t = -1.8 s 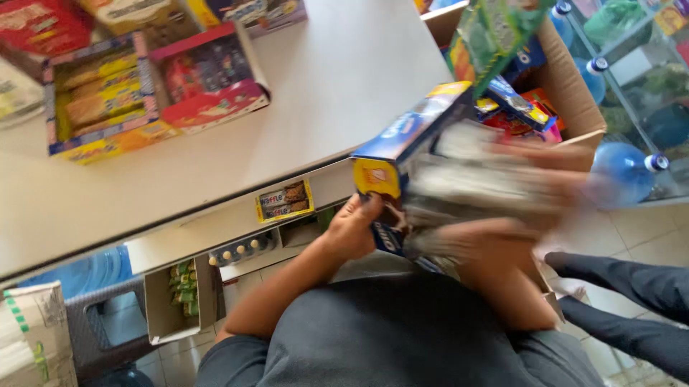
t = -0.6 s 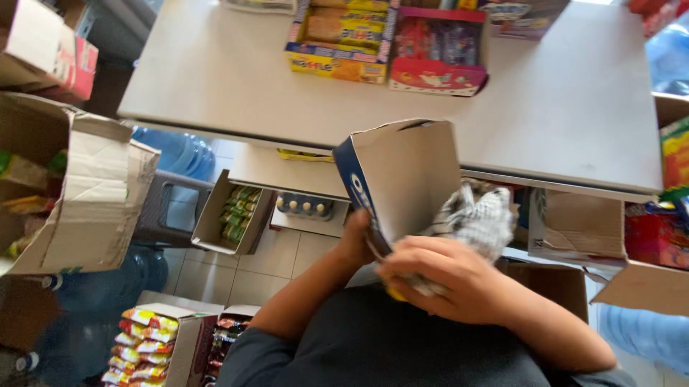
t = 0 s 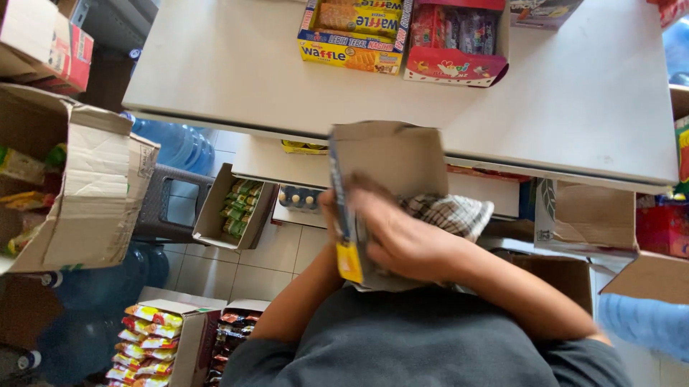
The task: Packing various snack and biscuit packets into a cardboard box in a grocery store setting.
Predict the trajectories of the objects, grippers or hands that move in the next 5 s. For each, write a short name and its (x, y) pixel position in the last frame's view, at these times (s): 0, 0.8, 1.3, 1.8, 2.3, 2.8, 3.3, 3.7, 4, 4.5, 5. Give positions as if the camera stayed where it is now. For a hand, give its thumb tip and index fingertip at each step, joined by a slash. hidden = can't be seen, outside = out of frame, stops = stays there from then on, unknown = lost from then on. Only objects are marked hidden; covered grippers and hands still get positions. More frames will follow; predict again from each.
blue and yellow Oreo display box: (385, 188) (384, 176) (371, 170) (382, 154) (401, 189) (200, 52) (319, 43) stops
checkered cloth: (441, 218) (440, 220) (483, 204) (465, 234) (511, 257) (560, 281) outside (647, 264) outside outside (539, 226)
blue Oreo packet: outside outside outside outside outside outside outside outside outside (682, 203) (539, 208)
left hand: (333, 198)/(361, 193) (334, 194)/(364, 184) (361, 182)/(369, 140) (360, 201)/(347, 166) (326, 206)/(333, 192) (138, 89)/(139, 96) (192, 105)/(194, 109) (443, 138)/(451, 132) (587, 227)/(594, 214) (589, 187)/(594, 177) (502, 198)/(515, 192)
right hand: (370, 232)/(350, 195) (384, 257)/(370, 232) (471, 209)/(487, 141) (466, 187)/(453, 168) (429, 185)/(413, 160) (652, 264)/(621, 252) outside (664, 217)/(688, 204) outside outside (554, 211)/(558, 198)

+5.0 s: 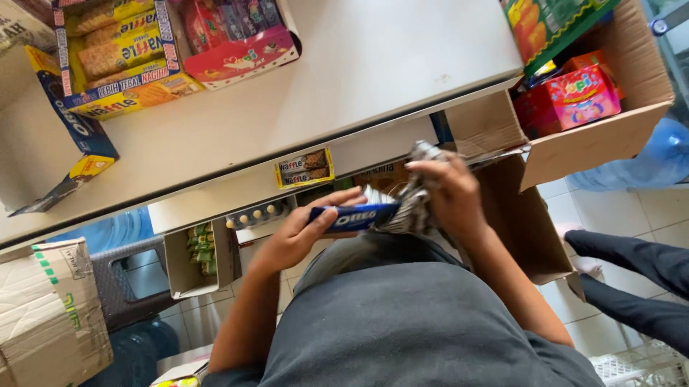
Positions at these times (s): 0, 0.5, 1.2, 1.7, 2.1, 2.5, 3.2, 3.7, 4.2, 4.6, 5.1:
checkered cloth: (411, 199) (384, 248) (397, 224) (398, 283) (412, 287) (492, 252) (613, 152) (636, 177) (638, 330) (515, 345) (516, 339)
blue Oreo packet: (353, 217) (324, 218) (299, 190) (300, 213) (291, 212) (284, 213) (485, 128) (472, 137) (520, 158) (469, 183) (325, 189)
cardboard box of snacks: (587, 91) (587, 91) (587, 91) (587, 91) (587, 91) (587, 91) (631, 84) (658, 79) (661, 162) (544, 215) (518, 236)
left hand: (332, 210)/(357, 189) (295, 191)/(315, 186) (305, 185)/(318, 177) (312, 204)/(319, 195) (303, 204)/(309, 193) (300, 205)/(306, 200) (514, 147)/(484, 117) (490, 140)/(487, 126) (513, 193)/(512, 176) (455, 211)/(476, 186) (337, 205)/(339, 183)
right hand: (422, 176)/(415, 164) (343, 243)/(337, 222) (339, 229)/(330, 213) (397, 261)/(408, 267) (415, 262)/(419, 265) (548, 216)/(547, 214) (595, 94)/(619, 92) (611, 107)/(624, 114) (657, 245)/(674, 272) (553, 290)/(555, 302) (552, 294)/(560, 307)

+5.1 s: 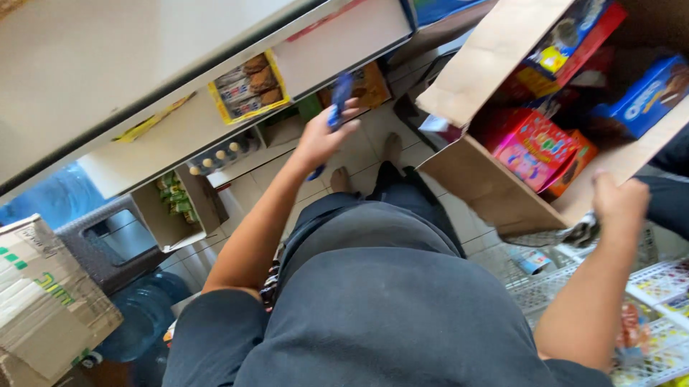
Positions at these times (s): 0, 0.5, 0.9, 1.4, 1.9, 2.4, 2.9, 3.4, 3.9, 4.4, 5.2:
checkered cloth: (565, 233) (576, 204) (581, 202) (519, 254) (505, 270) (508, 267) (510, 267) (520, 263) (537, 260) (608, 247) (631, 216)
blue Oreo packet: (338, 108) (249, 182) (249, 210) (244, 200) (287, 165) (319, 156) (320, 156) (340, 145) (324, 152) (372, 203) (321, 168)
cardboard box of snacks: (571, 118) (547, 102) (550, 95) (510, 130) (492, 145) (491, 140) (494, 139) (500, 136) (490, 141) (502, 151) (505, 139)
left hand: (357, 124)/(352, 99) (266, 185)/(259, 175) (263, 207)/(256, 201) (258, 196)/(251, 190) (301, 167)/(295, 156) (334, 163)/(332, 149) (336, 159)/(336, 147) (354, 152)/(358, 142) (340, 148)/(340, 155) (379, 220)/(369, 224) (332, 181)/(336, 174)
right hand: (604, 178)/(611, 190) (602, 143)/(622, 142) (604, 143)/(616, 152) (540, 193)/(545, 204) (519, 214)/(525, 221) (523, 206)/(525, 220) (529, 205)/(531, 214) (532, 204)/(532, 212) (540, 204)/(538, 209) (578, 192)/(586, 197) (584, 158)/(600, 155)

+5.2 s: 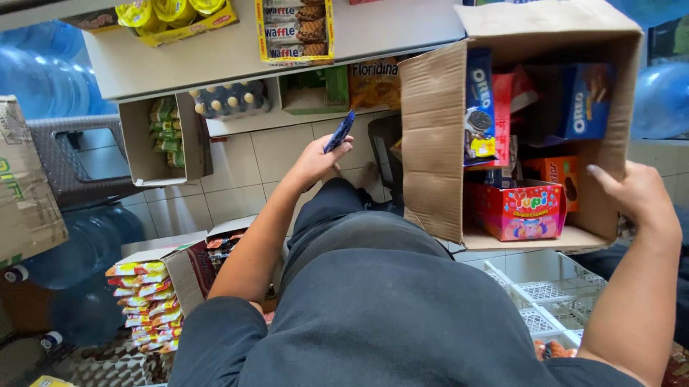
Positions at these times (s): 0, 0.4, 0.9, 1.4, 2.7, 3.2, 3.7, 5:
blue Oreo packet: (339, 133) (382, 145) (398, 134) (378, 130) (270, 215) (264, 209) (274, 214) (377, 186)
cardboard box of snacks: (527, 134) (525, 135) (525, 134) (530, 132) hidden (515, 147) (494, 146) (473, 132)
left hand: (349, 149)/(352, 144) (389, 161)/(397, 149) (406, 148)/(413, 135) (390, 125)/(393, 121) (276, 203)/(279, 198) (269, 195)/(272, 193) (279, 202)/(282, 199) (375, 178)/(392, 156)
right hand: (592, 170)/(605, 171) (596, 171)/(611, 174) (595, 175)/(622, 169) (595, 165)/(619, 170) unknown

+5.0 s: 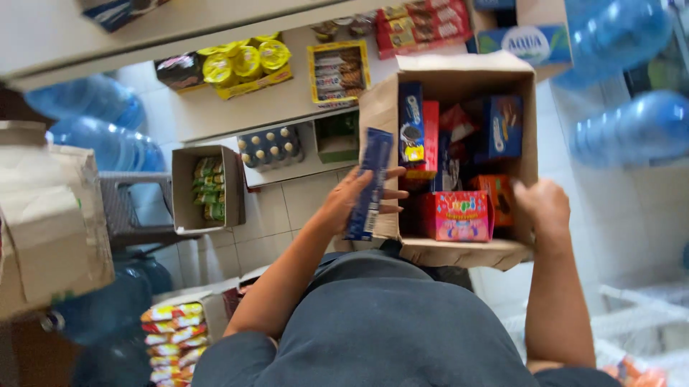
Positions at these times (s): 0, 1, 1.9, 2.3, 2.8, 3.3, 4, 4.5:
checkered cloth: hidden hidden hidden (462, 236) (446, 188) (441, 207) (468, 206) (432, 198)
blue Oreo packet: (369, 183) (354, 169) (303, 208) (286, 223) (262, 238) (265, 226) (281, 219) (234, 274)
cardboard box of snacks: (458, 161) (429, 167) (374, 176) (356, 182) (336, 192) (349, 194) (360, 183) (314, 215)
left hand: (368, 173)/(384, 160) (372, 194)/(350, 154) (322, 220)/(310, 184) (307, 230)/(287, 200) (284, 247)/(267, 237) (286, 238)/(272, 224) (299, 232)/(284, 210) (259, 279)/(239, 263)
right hand: (514, 182)/(533, 191) (485, 170)/(503, 176) (437, 183)/(447, 186) (419, 186)/(426, 189) (420, 208)/(410, 186) (425, 225)/(420, 213) (432, 185)/(430, 181) (381, 196)/(370, 189)

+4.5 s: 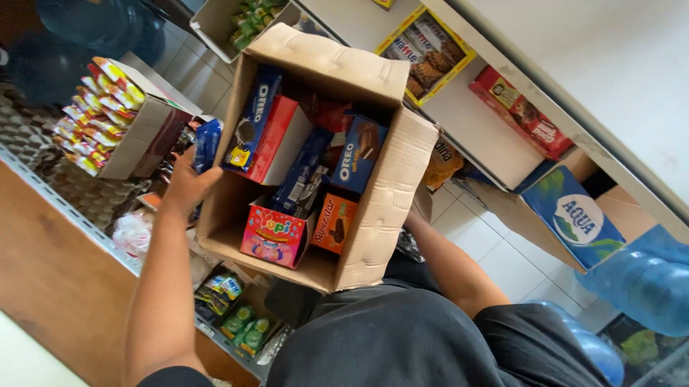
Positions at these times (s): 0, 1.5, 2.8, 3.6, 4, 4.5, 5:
checkered cloth: (409, 245) (414, 231) (321, 252) (384, 237) (465, 186) (618, 151) (602, 142)
blue Oreo packet: (207, 145) (187, 154) (270, 209) (308, 180) (405, 101) outside outside
cardboard box of snacks: (312, 167) (281, 180) (291, 179) stops
left hand: (221, 169)/(219, 141) (197, 169)/(185, 141) (255, 209)/(277, 186) (304, 195)/(327, 143) (425, 163)/(424, 124) outside outside
right hand: (375, 205)/(373, 191) (387, 215)/(390, 217) (318, 282)/(303, 256) (368, 242)/(336, 208) (448, 186)/(454, 135) (614, 126)/(647, 90) (598, 123)/(634, 83)

